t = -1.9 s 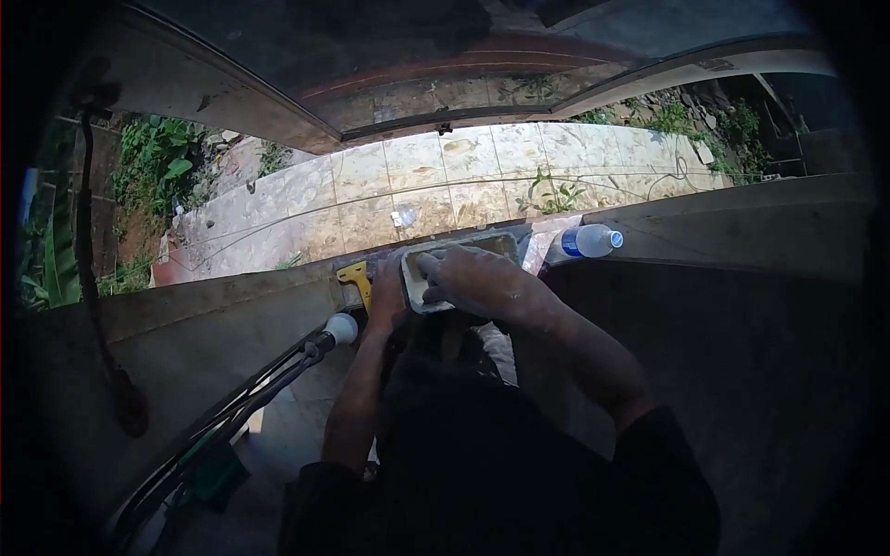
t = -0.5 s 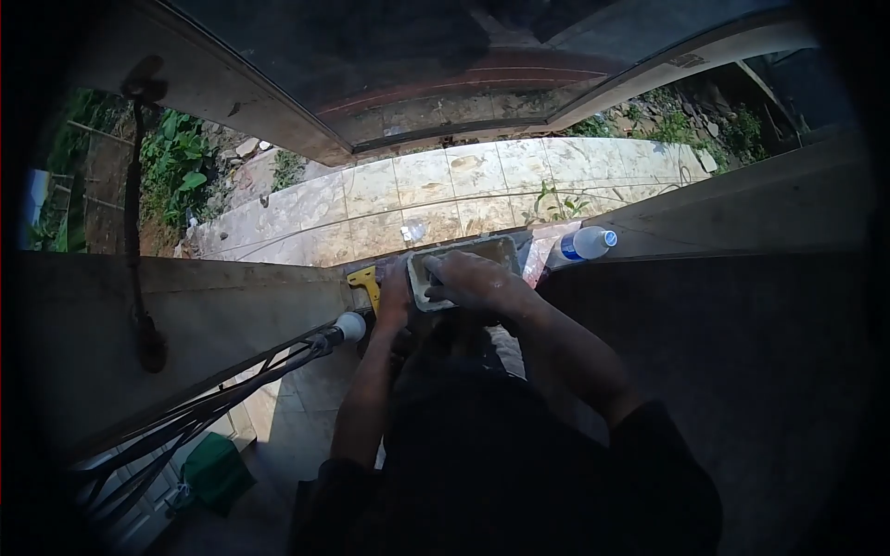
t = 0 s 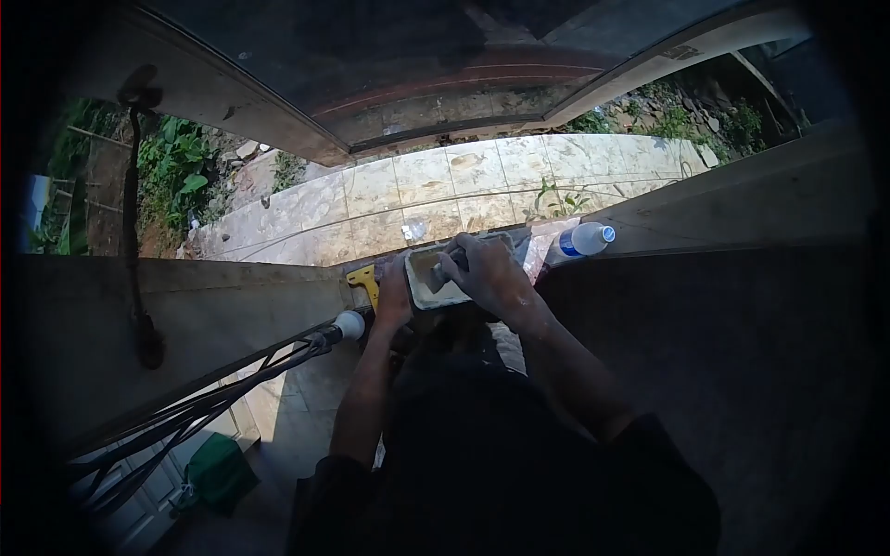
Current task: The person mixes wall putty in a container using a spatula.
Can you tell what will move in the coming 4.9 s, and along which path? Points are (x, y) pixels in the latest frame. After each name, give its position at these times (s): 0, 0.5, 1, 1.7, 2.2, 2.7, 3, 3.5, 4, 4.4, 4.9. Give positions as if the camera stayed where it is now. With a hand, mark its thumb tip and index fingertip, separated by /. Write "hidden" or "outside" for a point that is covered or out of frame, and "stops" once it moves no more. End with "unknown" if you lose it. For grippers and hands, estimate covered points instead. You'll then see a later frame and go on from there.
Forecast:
putty spatula with dark handle: (442, 271) (441, 281) (450, 274) (443, 269) (453, 284) (467, 274) (469, 263) (442, 274) stops
right hand: (441, 263)/(454, 262) (432, 273)/(443, 276) (441, 268)/(449, 269) (431, 270)/(446, 264) (441, 284)/(452, 279) (466, 281)/(466, 265) (465, 273)/(467, 256) (440, 287)/(437, 273) stops

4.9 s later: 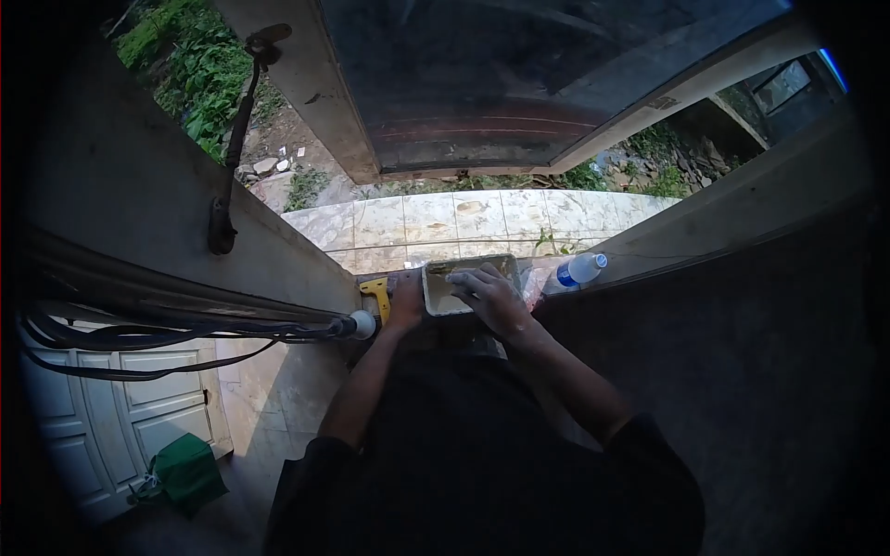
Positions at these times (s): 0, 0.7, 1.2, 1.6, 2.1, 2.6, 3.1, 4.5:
putty spatula with dark handle: (453, 279) (494, 270) (492, 268) (494, 255) (482, 265) (473, 279) (461, 267) (509, 273)
right hand: (456, 294)/(454, 279) (499, 284)/(500, 271) (492, 278)/(494, 266) (499, 272)/(500, 260) (481, 278)/(483, 266) (475, 289)/(474, 277) (462, 274)/(463, 263) (531, 270)/(538, 265)

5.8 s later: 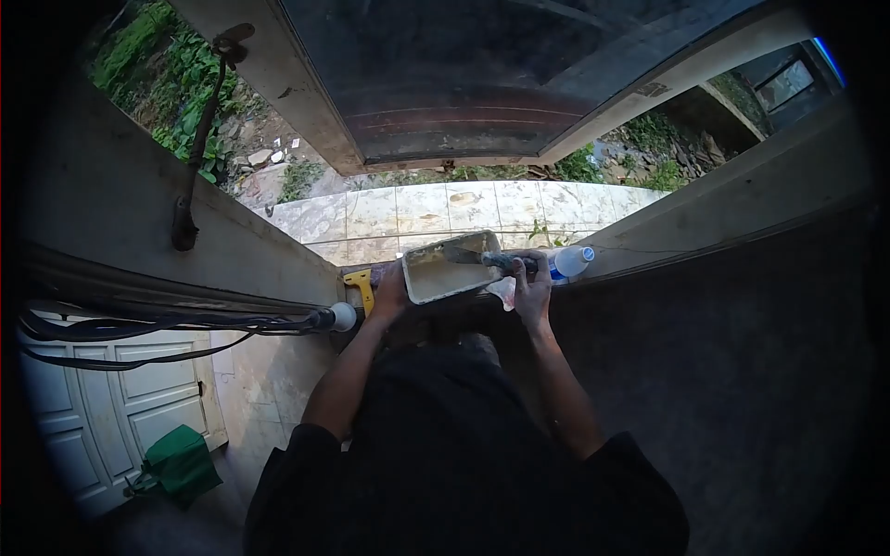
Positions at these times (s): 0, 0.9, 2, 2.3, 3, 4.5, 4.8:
putty spatula with dark handle: (489, 259) (481, 266) (451, 272) (449, 275) (443, 272) (440, 278) (443, 280)
right hand: (519, 260)/(523, 255) (501, 268)/(505, 258) (459, 284)/(462, 271) (453, 281)/(459, 271) (441, 266)/(447, 262) (440, 272)/(446, 266) (448, 273)/(452, 269)

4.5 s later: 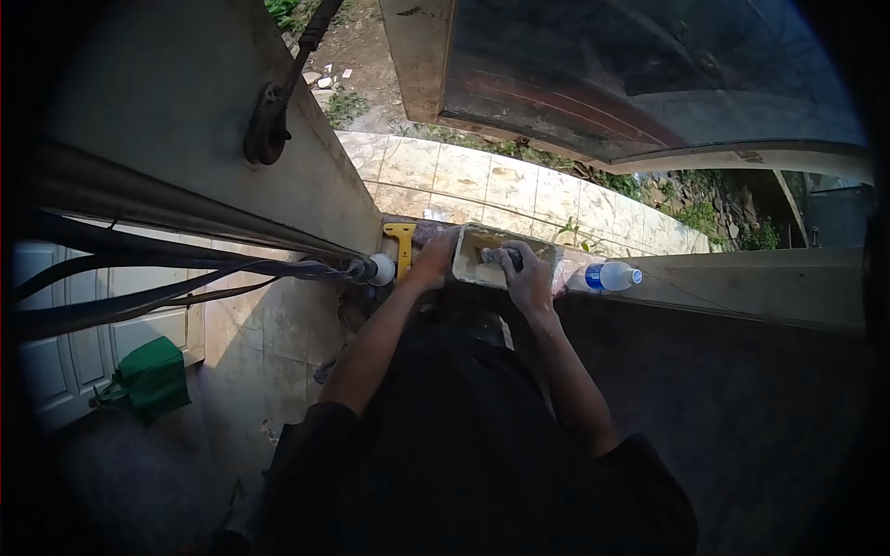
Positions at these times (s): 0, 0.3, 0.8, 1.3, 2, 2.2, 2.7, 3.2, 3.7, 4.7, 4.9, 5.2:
putty spatula with dark handle: (496, 257) (496, 259) (497, 260) (495, 258) (507, 253) (498, 261) (516, 255) (508, 250) (497, 259) (510, 252) stops
right hand: (499, 252)/(504, 247) (505, 254)/(508, 251) (502, 257)/(505, 250) (488, 259)/(495, 245) (500, 263)/(502, 247) (495, 266)/(496, 251) (514, 265)/(517, 249) (507, 262)/(510, 246) (493, 263)/(497, 251) (502, 244)/(509, 240) stops

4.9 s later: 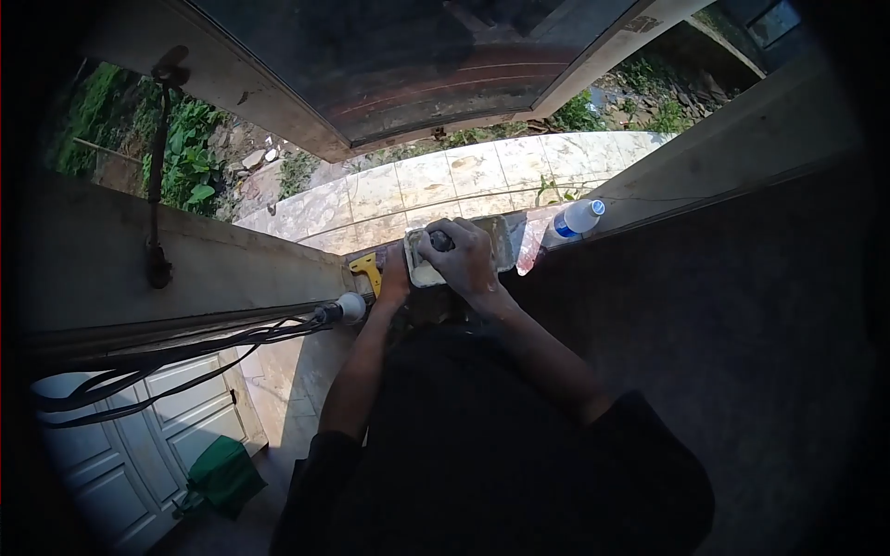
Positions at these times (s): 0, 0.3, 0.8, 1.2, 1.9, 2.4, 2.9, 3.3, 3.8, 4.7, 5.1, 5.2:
putty spatula with dark handle: (438, 242) (442, 240) (432, 240) (438, 240) (475, 244) (490, 243) (454, 255) (454, 242) (440, 255) (440, 261) (461, 255) (467, 247)
right hand: (423, 241)/(429, 233) (427, 239)/(433, 231) (421, 236)/(427, 231) (430, 234)/(437, 229) (468, 243)/(477, 237) (480, 242)/(488, 237) (451, 250)/(458, 243) (461, 234)/(465, 226) (440, 263)/(432, 251) (441, 268)/(430, 254) (466, 266)/(460, 252) (466, 256)/(463, 242)

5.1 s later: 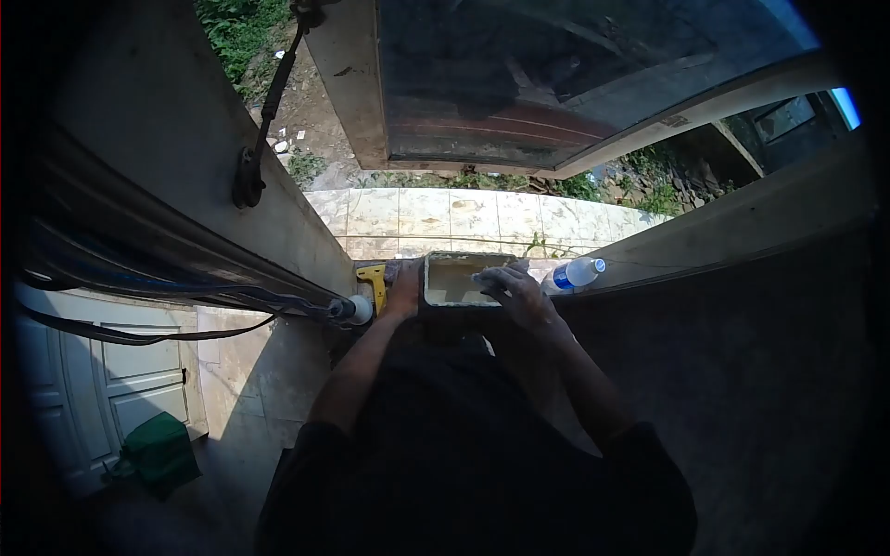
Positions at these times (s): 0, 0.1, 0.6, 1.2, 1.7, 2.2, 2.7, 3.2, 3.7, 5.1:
putty spatula with dark handle: (481, 282) (487, 276) (493, 292) (506, 265) (499, 276) (513, 278) (515, 276) (516, 266) (500, 254) (502, 254)
right hand: (483, 293)/(480, 280) (484, 284)/(484, 271) (499, 302)/(498, 287) (508, 280)/(507, 264) (505, 287)/(501, 271) (514, 288)/(513, 272) (516, 284)/(514, 270) (513, 255)/(521, 254) (497, 243)/(504, 242) (496, 244)/(505, 243)

